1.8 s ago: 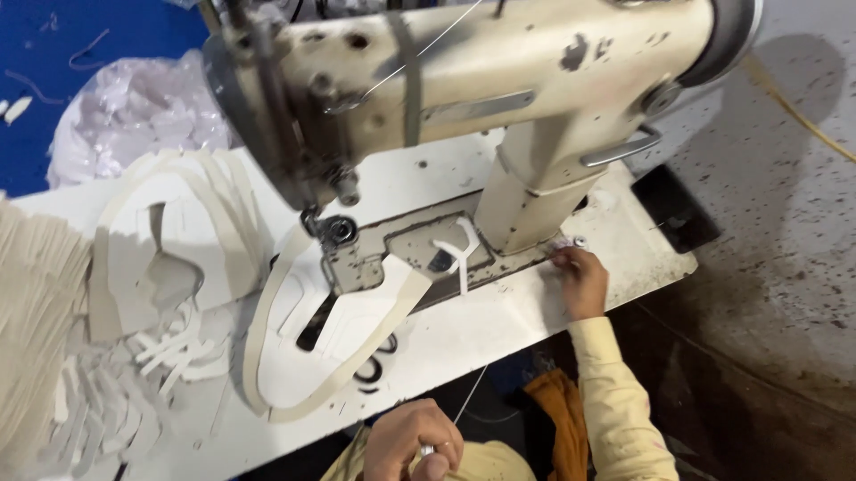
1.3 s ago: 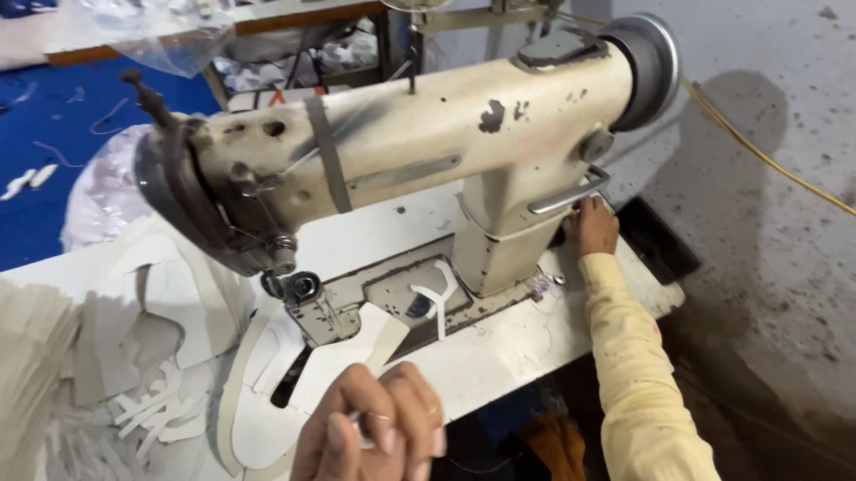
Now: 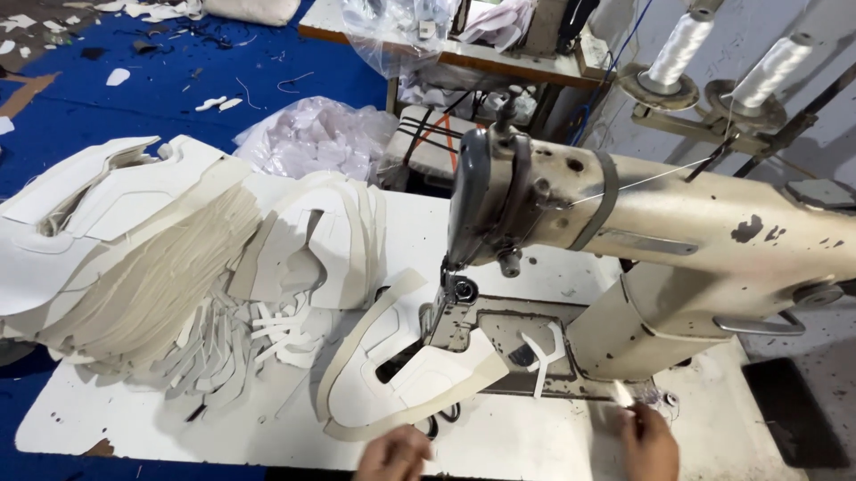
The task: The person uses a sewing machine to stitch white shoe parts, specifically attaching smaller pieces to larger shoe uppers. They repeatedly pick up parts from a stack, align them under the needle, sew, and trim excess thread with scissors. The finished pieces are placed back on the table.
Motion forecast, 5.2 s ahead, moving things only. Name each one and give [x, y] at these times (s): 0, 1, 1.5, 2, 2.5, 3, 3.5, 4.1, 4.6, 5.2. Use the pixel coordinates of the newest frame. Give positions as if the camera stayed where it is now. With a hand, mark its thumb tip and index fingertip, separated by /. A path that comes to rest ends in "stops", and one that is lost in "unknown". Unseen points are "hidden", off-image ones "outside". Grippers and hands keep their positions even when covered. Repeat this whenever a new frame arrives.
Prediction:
red thread snips: [623, 397] [586, 429] stops
metal bobbin with white thread: hidden [441, 451] [478, 401] [474, 372] [487, 368] [459, 396] [462, 358] [478, 312] [450, 277] [445, 277]
left hand: [417, 435]/[421, 456] [381, 419]/[393, 382] [232, 394]/[236, 367] [399, 372]/[405, 392] [48, 394]/[76, 386] [355, 379]/[370, 389] [366, 383]/[370, 385] [329, 367]/[334, 373] [350, 415]/[368, 426] [413, 471]/[418, 473]
right hand: [628, 413]/[636, 406] [441, 458]/[444, 447] [477, 416]/[481, 402] [475, 386]/[478, 367] [487, 378]/[492, 364] [460, 407]/[464, 387] [465, 371]/[468, 352] [480, 319]/[481, 302] [463, 291]/[463, 281] [451, 274]/[461, 268]

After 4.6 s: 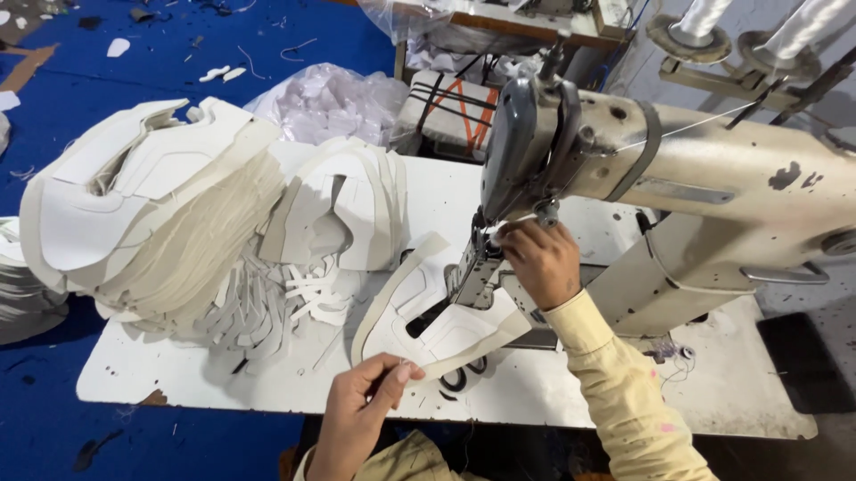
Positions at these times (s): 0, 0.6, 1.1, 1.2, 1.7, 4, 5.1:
black-handled scissors: [461, 371] [461, 371] [461, 371] [461, 373] [459, 381] [500, 387] [467, 358]
left hand: [407, 367]/[422, 378] [466, 418]/[469, 420] [503, 411]/[502, 409] [491, 349]/[495, 347] [330, 332]/[343, 332] [327, 365]/[339, 368] [344, 389]/[354, 399]
right hand: [504, 248]/[505, 238] [491, 232]/[502, 226] [566, 278]/[557, 267] [552, 311]/[536, 313] [474, 389]/[477, 360] [499, 440]/[492, 438] [503, 388]/[462, 405]

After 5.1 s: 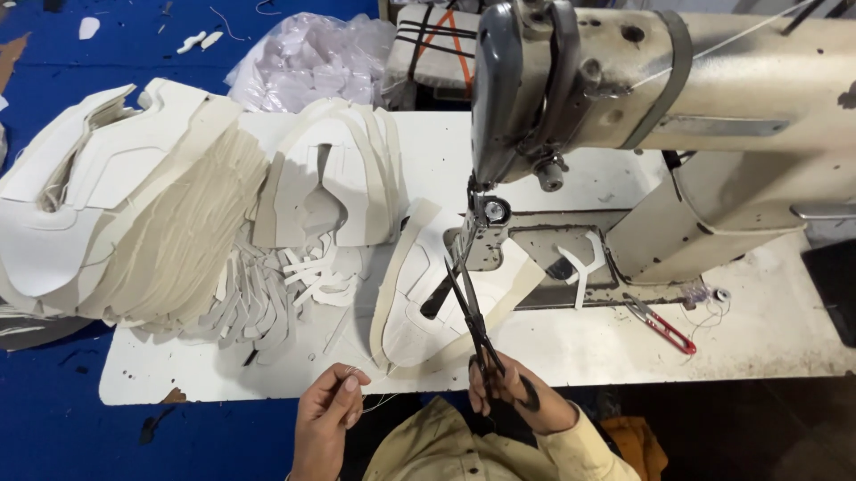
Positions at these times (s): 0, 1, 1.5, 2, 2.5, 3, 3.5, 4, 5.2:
black-handled scissors: [479, 334] [623, 270] [597, 292] stops
metal bobbin cover cap: [559, 269] [559, 269] [575, 274] [525, 204] [507, 213] [522, 205] [513, 220] [514, 210] [515, 210]
left hand: [354, 377]/[366, 385] [342, 386]/[319, 383] [387, 345]/[376, 333] [378, 346]/[366, 332] [378, 345]/[368, 334] [372, 343]/[364, 335] [371, 342]/[364, 334] [344, 266]/[340, 152] [154, 162]/outside
right hand: [519, 366]/[479, 383] [620, 298]/[644, 290] [581, 278]/[580, 269] [528, 203]/[534, 200] [523, 213]/[517, 200] [535, 202]/[533, 203] [525, 222]/[518, 210] [526, 212]/[517, 203] [527, 209]/[518, 199]

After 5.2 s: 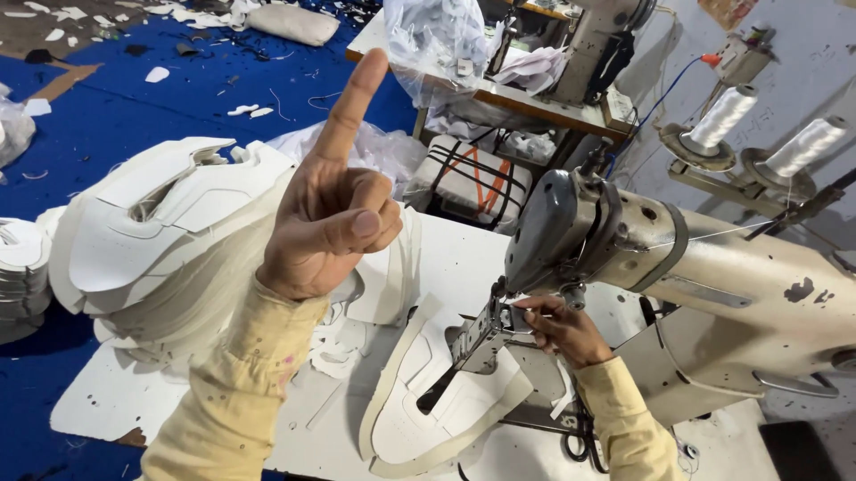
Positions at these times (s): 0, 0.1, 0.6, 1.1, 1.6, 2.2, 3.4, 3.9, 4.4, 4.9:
metal bobbin cover cap: [519, 317] [514, 314] hidden hidden hidden hidden [460, 461] [466, 455] [530, 316] [513, 320]
left hand: [375, 226]/[373, 69] [374, 232]/[375, 77] [308, 318]/[306, 226] outside outside outside [448, 464]/[460, 436] [447, 472]/[448, 433] [345, 419]/[336, 400] [342, 419]/[333, 401]
right hand: [531, 318]/[523, 308] [528, 316]/[518, 306] [587, 437]/[577, 445] outside outside outside [478, 468]/[461, 466] [478, 461]/[473, 458] [539, 322]/[537, 309] [527, 320]/[516, 313]

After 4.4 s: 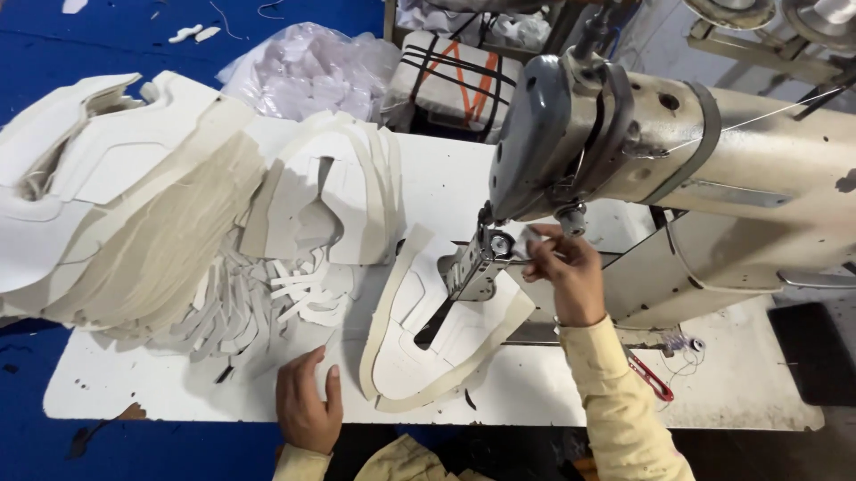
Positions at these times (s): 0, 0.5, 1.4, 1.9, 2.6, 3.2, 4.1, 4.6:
white shoe upper: [451, 331] [451, 331] [451, 331] [451, 331] [436, 334] [486, 310] [511, 271] [507, 267]
metal bobbin cover cap: [527, 240] [509, 246] [501, 246] stops
left hand: [334, 367]/[321, 350] [332, 367]/[320, 350] [332, 370]/[320, 351] [335, 348]/[320, 331] [424, 319]/[416, 295] [468, 308]/[452, 273] [481, 265]/[463, 232] [482, 253]/[463, 220]
right hand: [538, 245]/[536, 231] [525, 244]/[513, 237] [537, 275]/[529, 258] [478, 323]/[470, 300] [457, 327]/[451, 294] [537, 291]/[527, 286] [518, 275]/[500, 248] [525, 273]/[501, 245]

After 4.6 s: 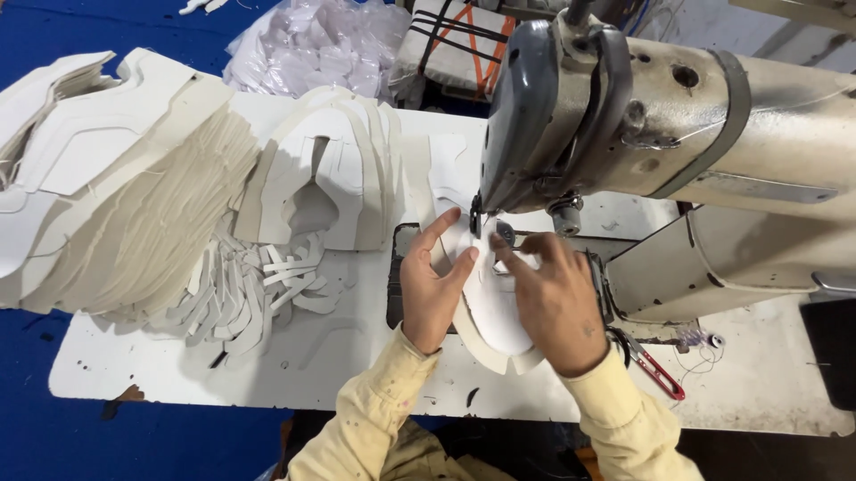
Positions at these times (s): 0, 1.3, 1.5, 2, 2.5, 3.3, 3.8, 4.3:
white shoe upper: [487, 278] [494, 260] [496, 254] [448, 264] [480, 278] stops
left hand: [475, 250]/[456, 211] [466, 243]/[448, 200] [464, 240]/[450, 196] [496, 332]/[458, 268] [496, 411]/[499, 383] [472, 292]/[462, 258] [468, 286]/[456, 284] [428, 362]/[421, 347]
right hand: [524, 273]/[497, 241] [531, 308]/[544, 258] [556, 299]/[569, 254] [759, 300]/[805, 275] [755, 307]/[819, 288] [577, 370]/[575, 353] [549, 379]/[550, 363] [581, 383]/[580, 358]

